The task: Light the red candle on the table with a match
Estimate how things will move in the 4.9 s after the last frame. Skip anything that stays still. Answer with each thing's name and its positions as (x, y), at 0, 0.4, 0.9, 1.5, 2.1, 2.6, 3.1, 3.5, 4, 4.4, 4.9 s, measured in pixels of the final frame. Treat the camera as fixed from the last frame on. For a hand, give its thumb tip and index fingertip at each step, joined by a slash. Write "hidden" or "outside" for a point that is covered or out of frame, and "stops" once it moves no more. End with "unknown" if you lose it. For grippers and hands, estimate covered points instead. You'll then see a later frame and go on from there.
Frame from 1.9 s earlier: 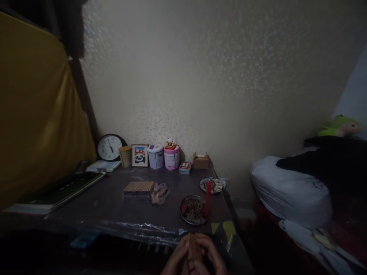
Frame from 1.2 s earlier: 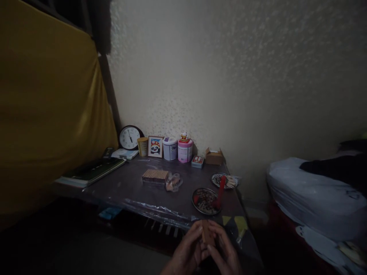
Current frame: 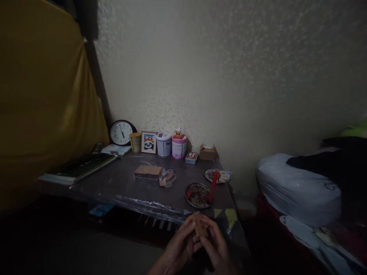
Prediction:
small brown matchbox: (200, 228) (201, 229) (201, 228) (202, 235) (204, 241) (199, 243) (196, 241) (196, 242) (196, 244) stops
left hand: (195, 222)/(199, 214) (196, 224)/(199, 216) (196, 224)/(199, 214) (198, 228)/(205, 220) (199, 231)/(208, 227) (198, 232)/(206, 230) (196, 231)/(203, 227) (195, 231)/(203, 227) (197, 233)/(204, 231) (198, 236)/(206, 235) (201, 237)/(206, 236)
right hand: (203, 234)/(200, 221) (203, 234)/(201, 222) (204, 232)/(201, 220) (210, 225)/(206, 222) (212, 225)/(210, 229) (208, 231)/(202, 231) (206, 234)/(203, 237) (206, 234)/(202, 237) (205, 236)/(205, 242) (204, 237)/(202, 243) (205, 239)/(205, 246)

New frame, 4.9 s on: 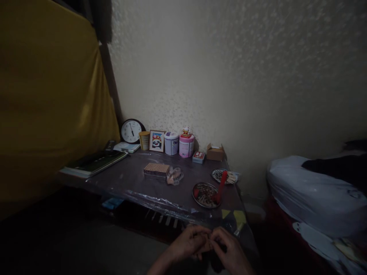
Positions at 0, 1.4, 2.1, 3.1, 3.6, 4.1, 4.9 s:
small brown matchbox: (205, 244) (207, 248) (208, 245) (199, 230) (199, 229) (201, 229) (208, 229)
left hand: (209, 236)/(214, 236) (210, 240)/(213, 234) (209, 239)/(213, 235) (198, 226)/(199, 214) (198, 226)/(198, 216) (199, 223)/(198, 219) (207, 222)/(208, 222)

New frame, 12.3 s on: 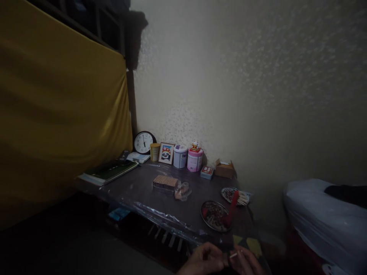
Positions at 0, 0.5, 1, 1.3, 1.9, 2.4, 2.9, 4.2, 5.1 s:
small brown matchbox: (225, 260) (226, 259) (226, 253) (219, 251) (223, 257) (224, 260) (224, 258) (195, 227) (198, 225)
wooden matchstick: hidden hidden (235, 251) (229, 251) (231, 258) (233, 258) (244, 252) hidden (249, 210)
left hand: (224, 267)/(221, 258) (223, 262)/(222, 257) (222, 258)/(221, 254) (215, 256)/(215, 252) (218, 264)/(218, 257) (218, 263)/(218, 257) (220, 261)/(219, 257) (192, 227)/(193, 225) (196, 226)/(197, 224)

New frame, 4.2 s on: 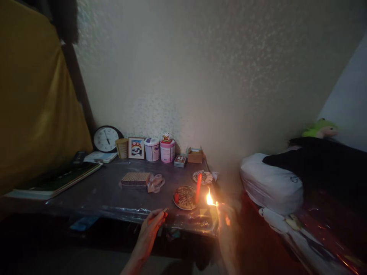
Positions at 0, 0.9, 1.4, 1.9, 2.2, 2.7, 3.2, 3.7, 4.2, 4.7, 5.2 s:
small brown matchbox: (165, 212) (169, 209) (171, 209) (172, 210) (173, 211) stops
wooden matchstick: hidden (210, 186) (208, 178) (206, 175) (206, 174) (206, 174) (211, 180) (244, 187) (234, 190) (234, 189) (220, 186)
left hand: (162, 213)/(164, 210) (167, 210)/(168, 209) (168, 211)/(170, 210) (170, 211)/(171, 212) stops

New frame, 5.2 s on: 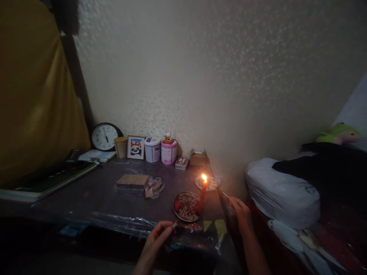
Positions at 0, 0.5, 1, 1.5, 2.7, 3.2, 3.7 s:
small brown matchbox: (174, 226) (177, 227) (178, 227) (178, 227) (182, 250) (181, 252) (182, 253)
wooden matchstick: (226, 195) (217, 189) (215, 185) (216, 184) hidden hidden hidden
left hand: (171, 227)/(173, 226) (173, 228)/(174, 228) (173, 227)/(175, 229) (174, 227)/(175, 229) (183, 257)/(182, 243) (180, 258)/(181, 244) (180, 261)/(181, 244)
right hand: (229, 197)/(229, 199) (219, 188)/(219, 188) (215, 185)/(216, 185) (217, 185)/(217, 185) unknown

